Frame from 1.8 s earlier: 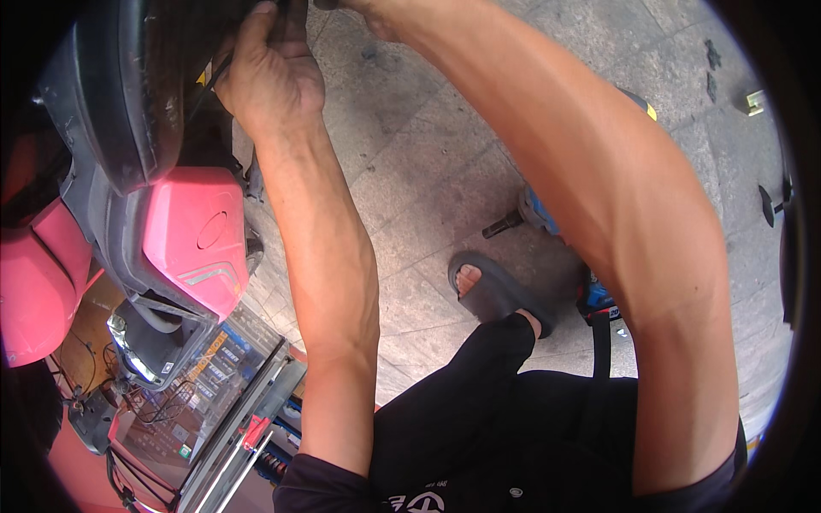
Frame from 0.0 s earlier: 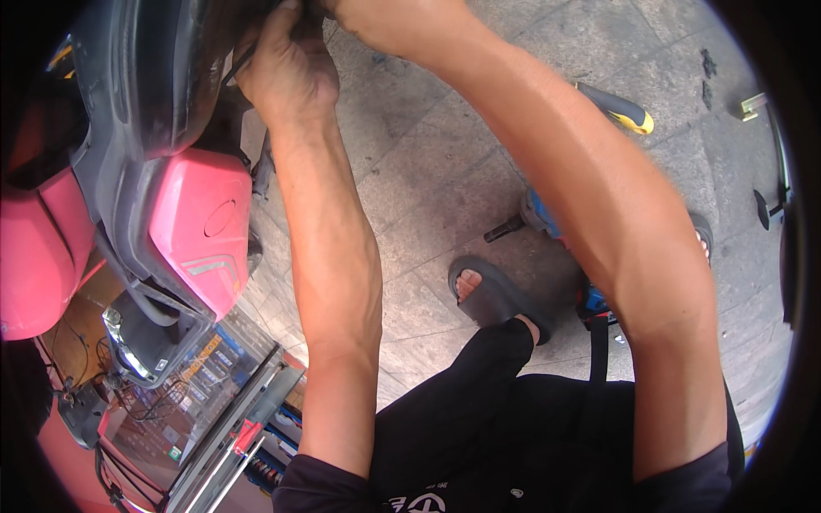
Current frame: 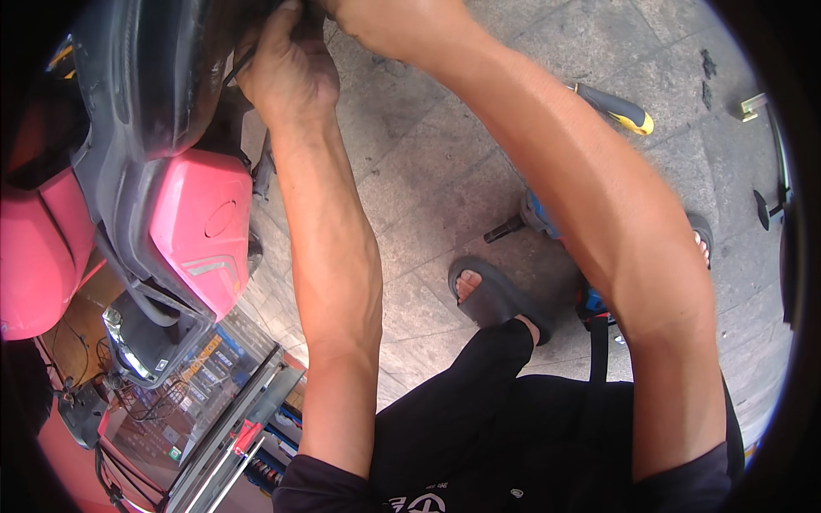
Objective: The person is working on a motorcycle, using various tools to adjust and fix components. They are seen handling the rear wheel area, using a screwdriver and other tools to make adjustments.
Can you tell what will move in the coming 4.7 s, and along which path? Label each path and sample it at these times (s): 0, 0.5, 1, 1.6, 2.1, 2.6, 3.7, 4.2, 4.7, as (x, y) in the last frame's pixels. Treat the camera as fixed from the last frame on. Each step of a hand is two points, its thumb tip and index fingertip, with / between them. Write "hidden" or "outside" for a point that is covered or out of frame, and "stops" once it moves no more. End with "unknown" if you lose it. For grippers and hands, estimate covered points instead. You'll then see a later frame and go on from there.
black cable with end fitting: (241, 62) (242, 60) (237, 66) (238, 63) (238, 65) (235, 69) (264, 36) (266, 34) (258, 38)
left hand: (288, 11)/outside outside outside outside (271, 1)/outside (271, 3)/outside (254, 3)/outside outside outside

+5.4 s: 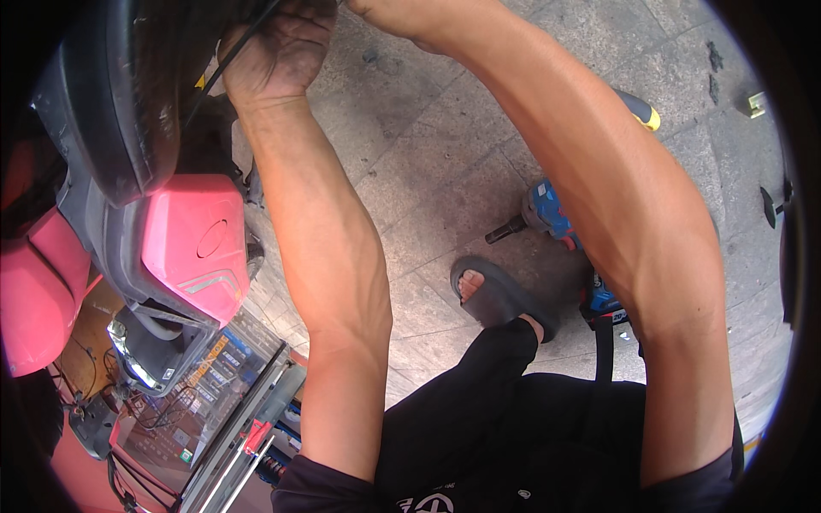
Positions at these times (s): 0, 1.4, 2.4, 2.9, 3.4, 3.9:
left hand: outside (217, 8)/outside (205, 17)/outside (206, 19)/outside (208, 23)/outside (212, 21)/outside

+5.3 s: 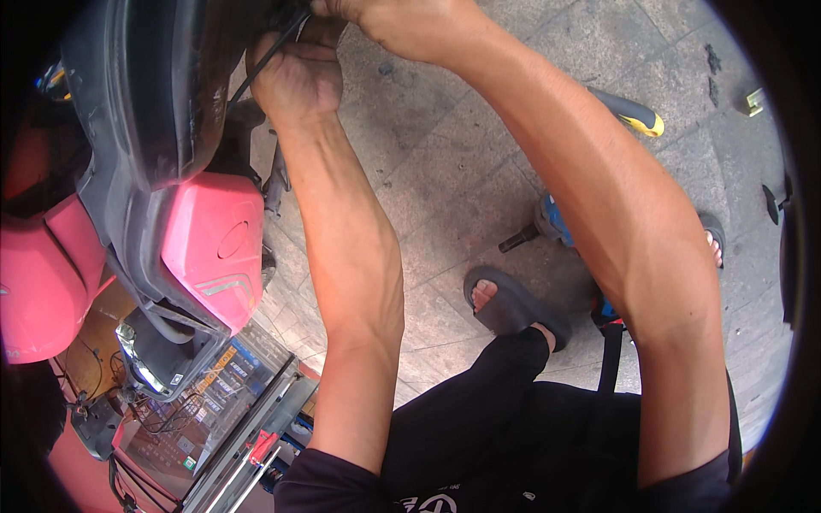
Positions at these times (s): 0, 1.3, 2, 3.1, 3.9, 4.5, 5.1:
black cable with end fitting: (267, 56) (266, 52) (269, 53) hidden hidden (290, 31) (265, 53)
left hand: (254, 20)/outside outside (276, 1)/outside (288, 7)/outside outside (345, 18)/(376, 7) (285, 17)/outside
right hand: (325, 8)/outside (322, 1)/outside (312, 2)/outside outside (467, 144)/(465, 130) (383, 17)/(380, 6) outside

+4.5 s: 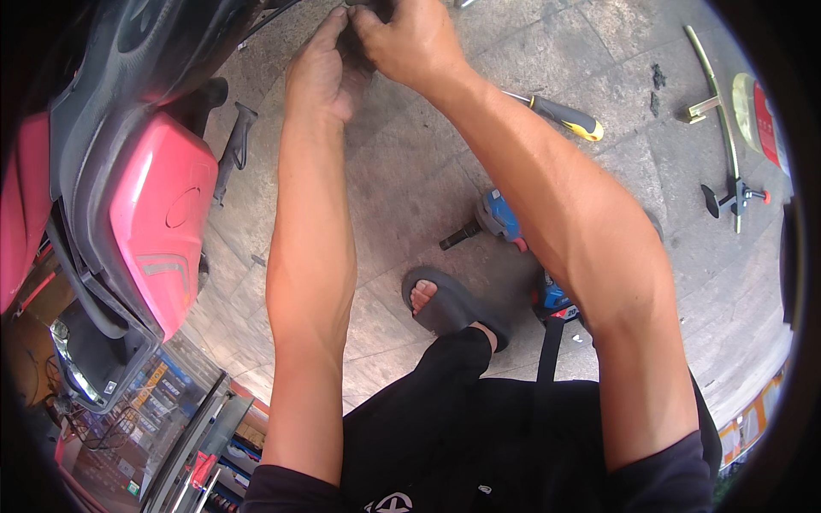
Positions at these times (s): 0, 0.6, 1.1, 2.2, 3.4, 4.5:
black cable with end fitting: (272, 15) (244, 31) hidden hidden hidden hidden
left hand: (324, 13)/(353, 8) (269, 3)/outside outside outside outside unknown
right hand: (362, 14)/(360, 5) outside outside outside outside unknown

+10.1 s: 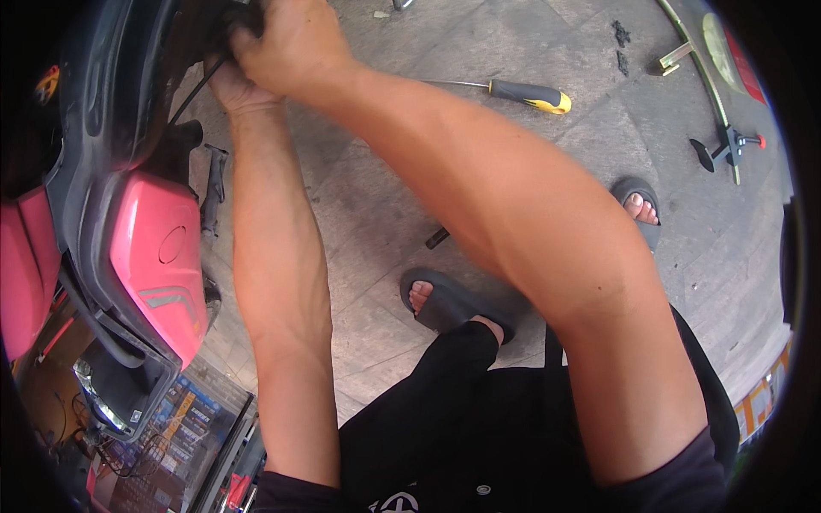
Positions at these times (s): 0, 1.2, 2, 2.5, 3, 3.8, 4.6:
black cable with end fitting: (205, 80) (203, 80) (205, 79) (201, 84) (201, 84) (209, 80) (225, 65)
left hand: (209, 32)/(218, 13) (207, 35)/(223, 10) (201, 40)/(219, 12) (195, 46)/(213, 16) (190, 48)/(210, 16) (192, 30)/outside (249, 54)/(248, 29)
right hand: (239, 32)/(256, 18) (232, 31)/(252, 22) (236, 33)/(256, 20) (237, 27)/(256, 3) (230, 23)/(251, 10) (250, 28)/(271, 12) (523, 115)/(526, 99)

